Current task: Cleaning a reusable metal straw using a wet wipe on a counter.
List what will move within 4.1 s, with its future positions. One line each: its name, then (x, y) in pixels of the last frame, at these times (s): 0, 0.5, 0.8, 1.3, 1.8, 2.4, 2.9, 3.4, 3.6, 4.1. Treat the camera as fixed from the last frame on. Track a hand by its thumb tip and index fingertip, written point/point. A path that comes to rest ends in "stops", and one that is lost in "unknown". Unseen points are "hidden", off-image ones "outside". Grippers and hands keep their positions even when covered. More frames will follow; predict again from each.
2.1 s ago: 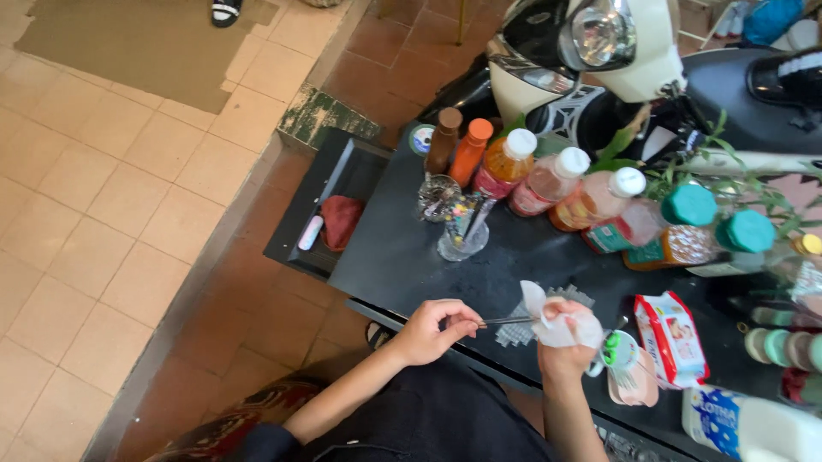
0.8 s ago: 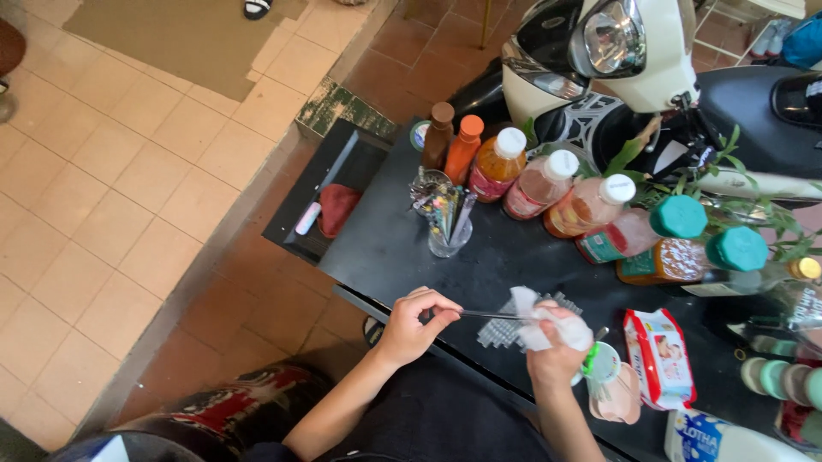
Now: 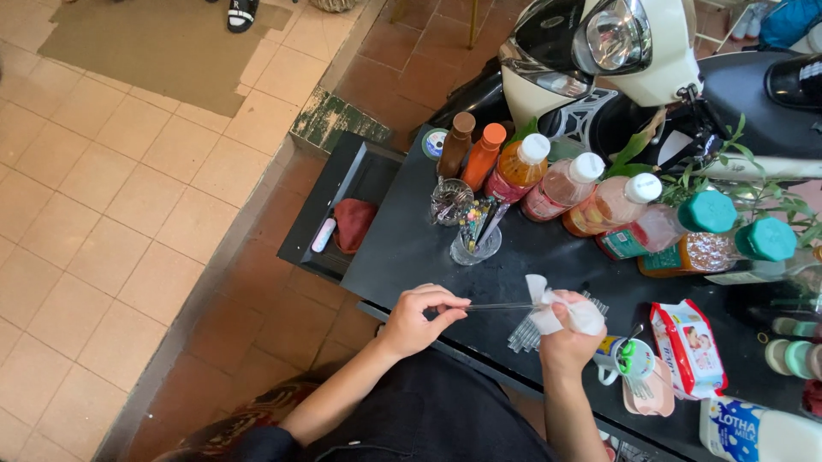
white wet wipe: (563, 311) (523, 338) (614, 350) (572, 361) (567, 345) (527, 316) (538, 347) (610, 363) (555, 345) (471, 316)
thin reusable straw: (503, 307) (512, 335) (563, 348) (574, 348) (531, 333) (505, 309) (540, 344) (560, 348) (546, 341) (481, 306)
left hand: (464, 314)/(466, 304) (508, 352)/(515, 339) (525, 352)/(534, 352) (547, 372)/(535, 371) (491, 334)/(495, 325) (467, 309)/(468, 309) (523, 344)/(522, 337) (520, 353)/(519, 343) (503, 348)/(503, 339) (451, 320)/(451, 313)
right hand: (552, 303)/(557, 296) (514, 338)/(514, 329) (601, 342)/(604, 331) (559, 362)/(559, 350) (566, 342)/(565, 331) (522, 314)/(522, 300) (532, 343)/(531, 332) (595, 366)/(590, 350) (534, 350)/(536, 336) (464, 321)/(458, 299)

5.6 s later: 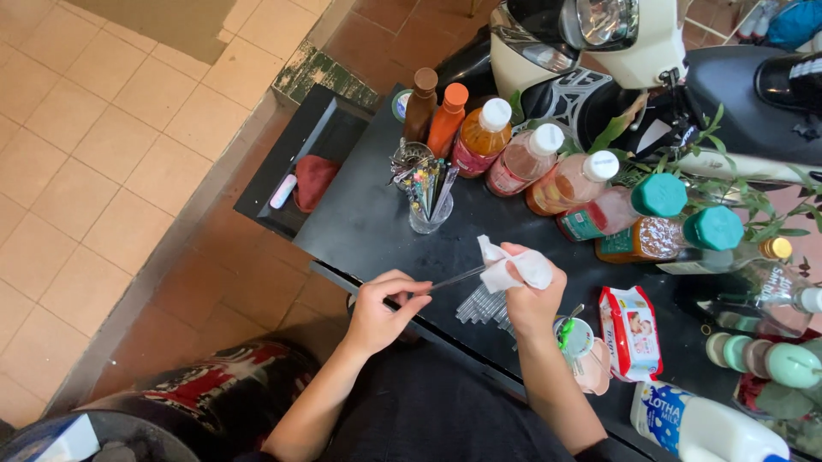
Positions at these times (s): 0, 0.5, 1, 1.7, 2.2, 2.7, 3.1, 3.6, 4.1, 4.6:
white wet wipe: (515, 267) (445, 274) (457, 263) (487, 285) (536, 296) (462, 285) (482, 269) (467, 260) (450, 282) (517, 283)
thin reusable straw: (465, 275) (442, 263) (410, 255) (455, 276) (483, 293) (458, 280) (416, 267) (402, 252) (453, 269) (473, 282)
left hand: (427, 301)/(429, 285) (402, 283)/(412, 273) (366, 257)/(383, 257) (414, 280)/(423, 274) (451, 306)/(445, 296) (422, 299)/(435, 289) (388, 281)/(382, 272) (371, 263)/(366, 256) (424, 291)/(418, 284) (431, 292)/(443, 289)
right hand: (504, 263)/(504, 248) (437, 271)/(434, 257) (452, 255)/(452, 246) (480, 281)/(482, 269) (527, 288)/(528, 278) (452, 288)/(451, 274) (475, 260)/(475, 252) (462, 256)/(463, 245) (449, 278)/(445, 267) (516, 275)/(513, 268)

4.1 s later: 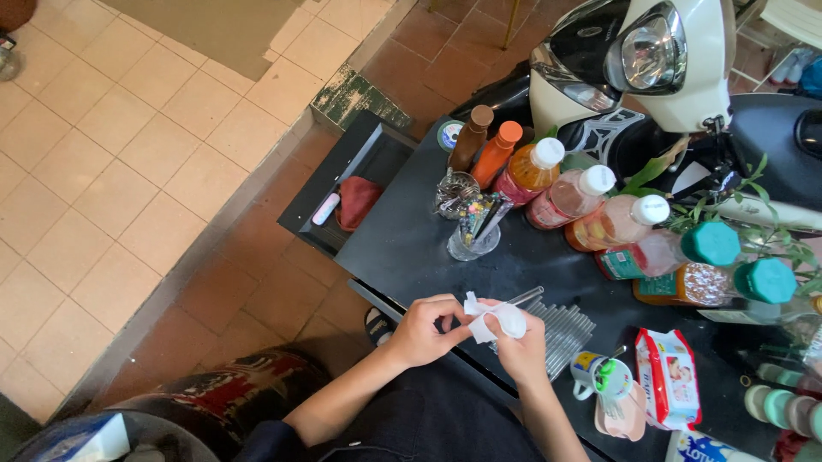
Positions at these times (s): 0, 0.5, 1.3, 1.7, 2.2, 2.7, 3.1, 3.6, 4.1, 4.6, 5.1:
white wet wipe: (495, 318) (563, 323) (542, 298) (535, 316) (549, 320) (561, 321) (490, 321) (509, 300) (538, 313) (580, 322) (507, 324)
thin reusable straw: (501, 307) (523, 322) (491, 296) (490, 301) (512, 317) (530, 320) (500, 312) (468, 286) (500, 300) (529, 320) (529, 309)
left hand: (474, 330)/(468, 322) (480, 331)/(491, 328) (448, 309)/(456, 305) (448, 302)/(457, 300) (479, 329)/(481, 319) (485, 327)/(496, 325) (455, 321)/(461, 308) (433, 295)/(436, 284) (468, 308)/(473, 296) (492, 327)/(498, 316) (482, 327)/(486, 327)
right hand: (493, 314)/(489, 302) (562, 316)/(558, 307) (542, 291)/(538, 284) (540, 310)/(535, 301) (537, 314)/(539, 303) (565, 316)/(562, 306) (481, 318)/(479, 307) (504, 295)/(506, 286) (529, 305)/(528, 295) (580, 317)/(583, 307) (507, 322)/(504, 309)

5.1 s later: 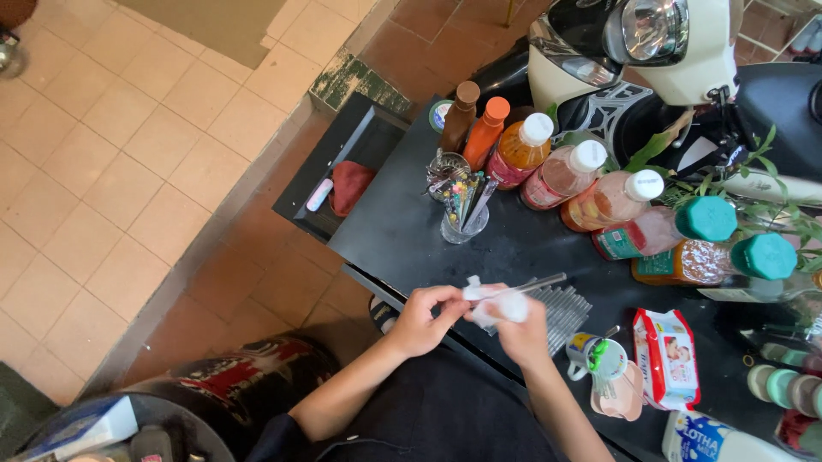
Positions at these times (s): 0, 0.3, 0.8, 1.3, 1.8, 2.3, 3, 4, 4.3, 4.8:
white wet wipe: (496, 304) (535, 287) (508, 286) (486, 294) (559, 314) (530, 300) (512, 278) (608, 345) (581, 352) (610, 343)
thin reusable straw: (516, 289) (478, 285) (462, 285) (475, 290) (510, 319) (492, 306) (461, 280) (562, 334) (599, 343) (571, 340)
left hand: (467, 307)/(471, 307) (445, 298)/(447, 289) (424, 285)/(439, 291) (440, 311)/(440, 304) (469, 332)/(478, 328) (458, 322)/(462, 312) (424, 288)/(435, 286) (524, 340)/(527, 331) (552, 358)/(560, 352) (529, 350)/(535, 342)
right hand: (496, 303)/(494, 290) (525, 280)/(527, 269) (510, 278)/(508, 268) (481, 291)/(477, 280) (554, 307)/(558, 295) (525, 297)/(520, 285) (506, 270)/(502, 261) (608, 336)/(610, 323) (576, 347)/(576, 333) (604, 333)/(603, 323)

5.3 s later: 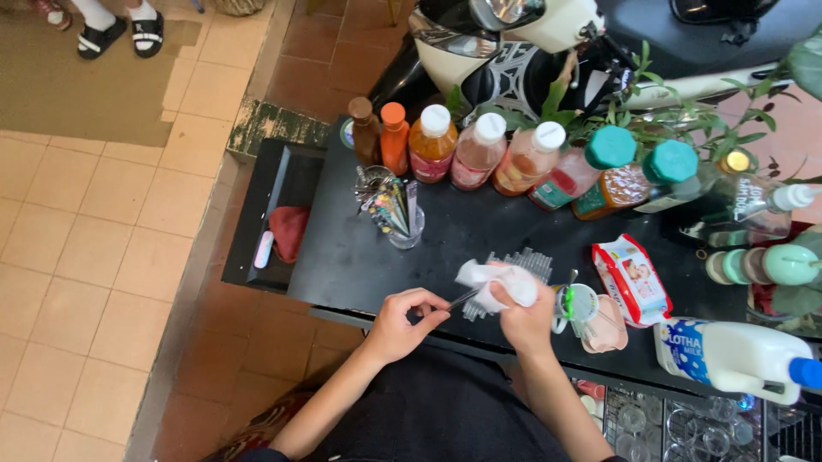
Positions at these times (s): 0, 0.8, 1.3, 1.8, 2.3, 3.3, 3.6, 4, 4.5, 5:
white wet wipe: (498, 284) (477, 297) (471, 296) (475, 280) (488, 265) (467, 282) (525, 262) (457, 287) (536, 266) (670, 359)
thin reusable straw: (478, 290) (466, 295) (473, 287) (469, 275) (428, 278) (480, 268) (489, 277) (463, 279) (435, 263) (467, 264)
left hand: (446, 316)/(446, 309) (430, 313)/(435, 303) (459, 309)/(457, 298) (440, 302)/(439, 289) (398, 296)/(399, 286) (448, 293)/(450, 281) (464, 298)/(463, 288) (446, 295)/(441, 281) (419, 290)/(416, 284) (460, 288)/(448, 288)
right hand: (487, 284)/(485, 272) (463, 301)/(463, 288) (469, 298)/(463, 288) (470, 280)/(469, 271) (485, 257)/(483, 250) (457, 281)/(456, 272) (515, 260)/(517, 248) (454, 283)/(445, 274) (545, 261)/(540, 251) (695, 358)/(685, 344)

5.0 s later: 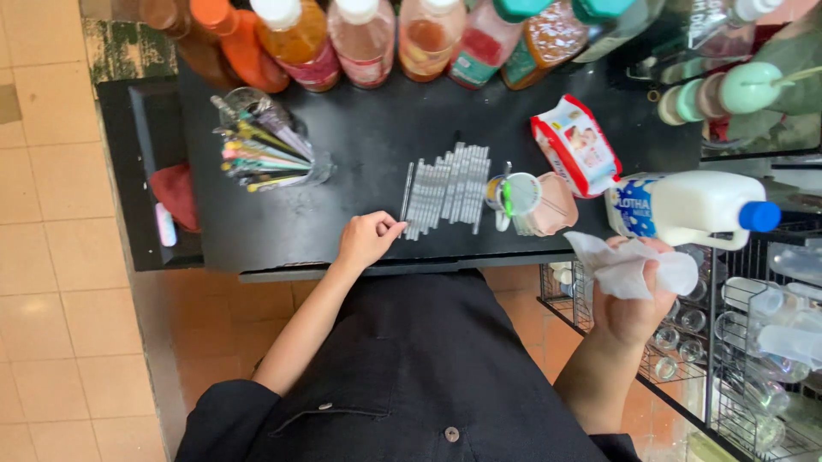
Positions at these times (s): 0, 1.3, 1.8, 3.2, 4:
white wet wipe: (629, 267) (480, 205) (367, 224) (451, 238) (486, 217)
thin reusable straw: hidden (426, 200) (361, 232) (453, 237) (451, 234)
left hand: (404, 227)/(393, 229) (369, 247)/(353, 248) (339, 262)/(329, 267) (434, 266)/(434, 254) (422, 260)/(423, 235)
right hand: (655, 263)/(645, 246) (510, 195)/(482, 170) (365, 218)/(352, 201) (451, 246)/(441, 232) (472, 213)/(466, 199)

